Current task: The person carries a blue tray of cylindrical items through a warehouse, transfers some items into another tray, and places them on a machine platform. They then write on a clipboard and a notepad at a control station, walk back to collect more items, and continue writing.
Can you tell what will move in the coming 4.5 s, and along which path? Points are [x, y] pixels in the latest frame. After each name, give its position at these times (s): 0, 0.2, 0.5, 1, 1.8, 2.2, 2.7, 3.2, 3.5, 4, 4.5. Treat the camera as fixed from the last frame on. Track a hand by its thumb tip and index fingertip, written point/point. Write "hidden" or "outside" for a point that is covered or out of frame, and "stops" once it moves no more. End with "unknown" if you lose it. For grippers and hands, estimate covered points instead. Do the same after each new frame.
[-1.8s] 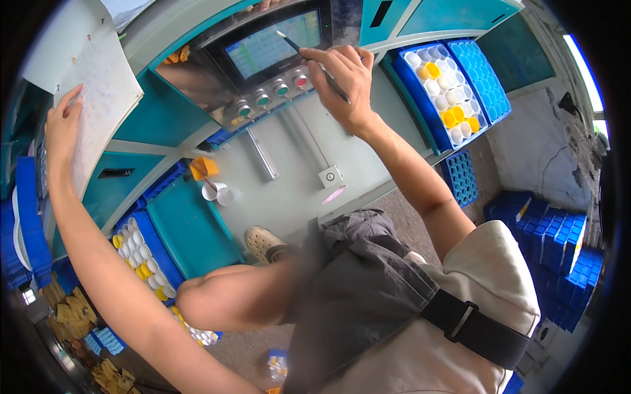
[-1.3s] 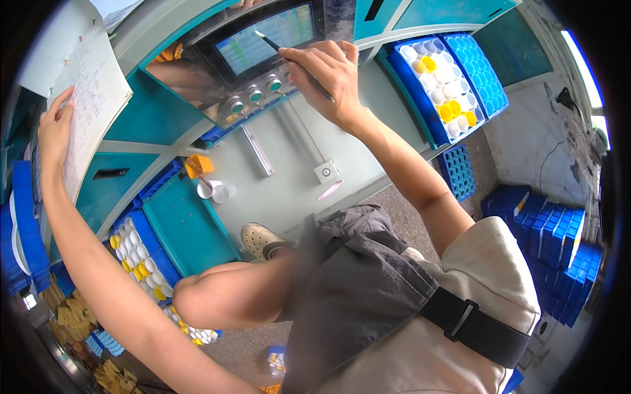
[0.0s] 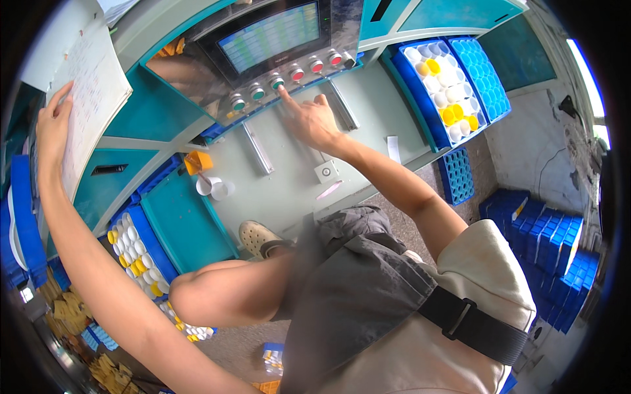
black stylus: hidden hidden hidden hidden outside outside outside [365, 3] [353, 53] [337, 74] [326, 55]
left hand: [69, 98]/[70, 87] [67, 98]/[68, 86] [68, 96]/[69, 84] [68, 96]/[71, 84] [70, 100]/[73, 87] [76, 101]/[78, 87] [76, 101]/[77, 87] [61, 122]/[48, 105] [166, 215]/[163, 200] outside outside
right hand: [289, 121]/[282, 88] [285, 122]/[280, 87] [286, 116]/[282, 96] outside outside outside outside outside [348, 51]/[342, 39] [332, 81]/[335, 68] [341, 69]/[336, 59]

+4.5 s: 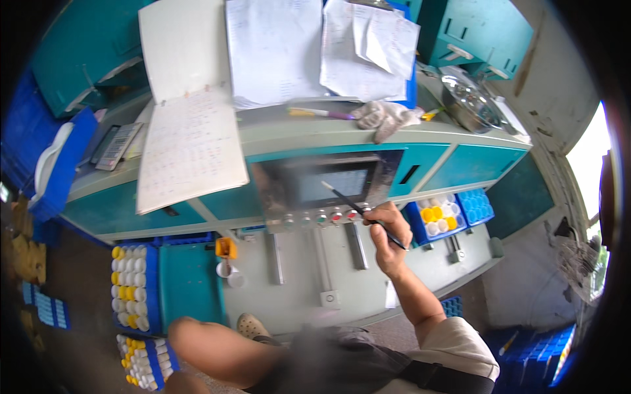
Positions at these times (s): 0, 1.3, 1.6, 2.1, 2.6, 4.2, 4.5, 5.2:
black stylus: [364, 215] [233, 94] [232, 96] [244, 89] [236, 83] hidden hidden hidden
yellow and purple pen: [320, 113] [320, 113] [320, 113] [320, 113] [320, 113] [318, 86] [408, 30] [389, 12]
left hand: outside [253, 312]/[246, 290] [252, 311]/[244, 289] [241, 307]/[233, 286] [186, 316]/[176, 313] [180, 326]/[178, 336] [177, 354]/[173, 352] [183, 363]/[177, 365]
right hand: [369, 225]/[368, 218] [226, 89]/[228, 94] [228, 88]/[228, 99] [244, 76]/[242, 91] [231, 79]/[234, 79] [343, 100]/[344, 95] [385, 22]/[384, 23] [370, 5]/[376, 10]

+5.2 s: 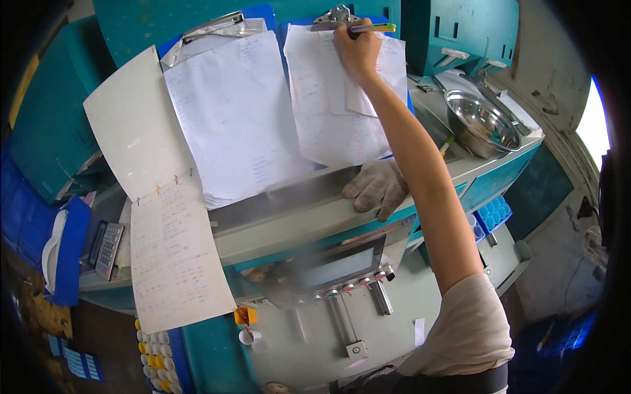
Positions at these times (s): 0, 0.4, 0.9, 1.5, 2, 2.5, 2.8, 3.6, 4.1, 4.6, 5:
yellow and purple pen: [366, 29] [368, 29] [371, 31] [368, 31] [380, 32] [307, 229] [309, 210] [314, 147] outside outside outside
right hand: [340, 25]/[349, 29] [342, 25]/[351, 29] [346, 26]/[353, 31] [340, 31]/[347, 32] [353, 24]/[357, 30] [293, 222]/[277, 212] [301, 199]/[281, 193] [296, 149]/[290, 144] outside outside outside

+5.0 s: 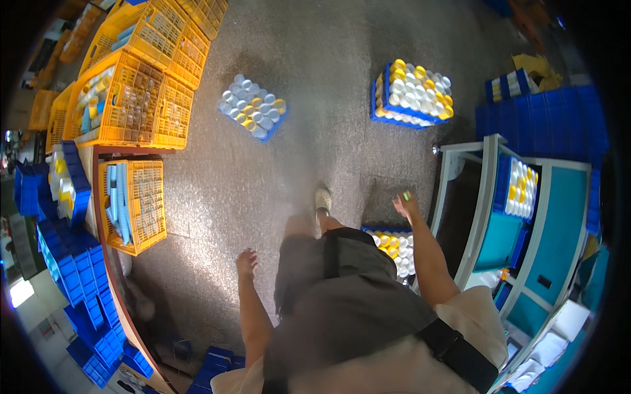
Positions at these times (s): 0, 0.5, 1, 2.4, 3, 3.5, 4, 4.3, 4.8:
yellow and purple pen: [405, 199] [378, 92] [378, 7] hidden hidden outside outside [96, 4] hidden
left hand: [250, 250]/[252, 249] [243, 142]/[246, 145] [246, 45]/[249, 47] outside [113, 7]/[115, 8] [88, 30]/[90, 31] [86, 22]/[87, 23] [85, 23]/[85, 26] [82, 27]/[81, 31]
right hand: [398, 196]/[400, 196] [368, 86]/[371, 88] [370, 5]/[372, 11] outside outside outside [103, 0]/[105, 1] [94, 5]/[96, 7] [81, 11]/[81, 13]

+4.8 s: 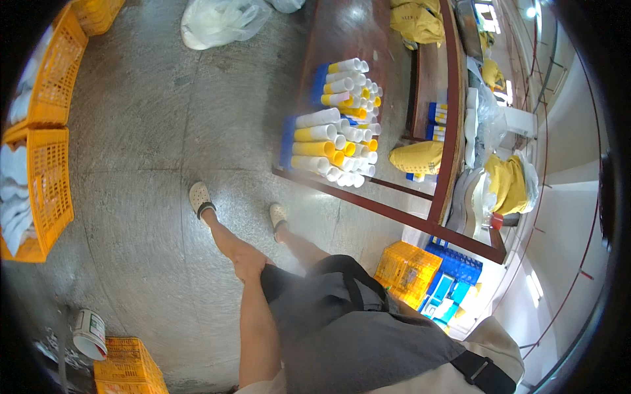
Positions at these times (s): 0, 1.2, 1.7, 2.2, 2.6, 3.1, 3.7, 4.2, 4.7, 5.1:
yellow and purple pen: hidden [327, 296] [383, 278] [378, 282] [439, 250] [449, 256] [451, 264] [444, 280] [438, 289] [433, 298]
left hand: [262, 259]/[235, 262] [326, 238]/[328, 217] [383, 223]/[382, 218] [478, 269]/[479, 268] [483, 260]/[487, 258] [481, 258]/[484, 257] [472, 267]/[472, 266] [445, 272]/[443, 273] [437, 288]/[437, 289] [432, 296]/[430, 297]
right hand: [387, 272]/[384, 275] [329, 292]/[321, 293] [388, 275]/[381, 274] [379, 279]/[376, 279] [442, 247]/[439, 246] [450, 254]/[449, 252] [452, 262]/[451, 262] [444, 280]/[443, 279] [438, 290]/[437, 290] [433, 299]/[432, 298]

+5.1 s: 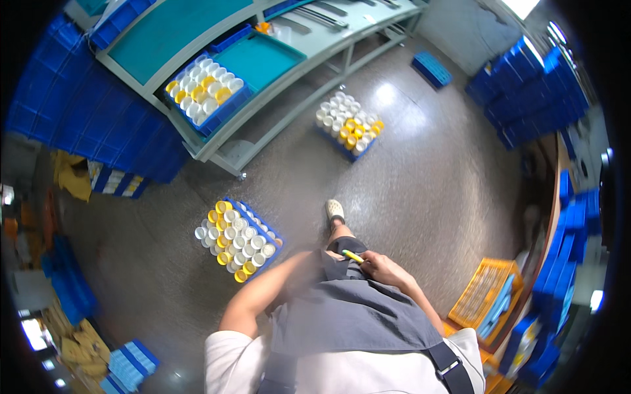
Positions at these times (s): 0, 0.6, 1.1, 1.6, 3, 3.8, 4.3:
yellow and purple pen: [359, 259] [329, 115] hidden hidden hidden hidden hidden
bunch of white and yellow tubes: [212, 99] [212, 99] [212, 99] [215, 101] [242, 252] [233, 250] [235, 252]
left hand: [348, 261]/[354, 257] [295, 148]/[305, 143] [244, 130]/[250, 116] [206, 111]/[202, 98] [238, 268]/[232, 260] [238, 264]/[227, 254] [185, 96]/[177, 88]
right hand: [366, 265]/[364, 262] [338, 116]/[329, 119] [265, 109]/[263, 112] [230, 98]/[215, 86] [260, 256]/[245, 244] [255, 252]/[240, 240] [205, 77]/[193, 67]

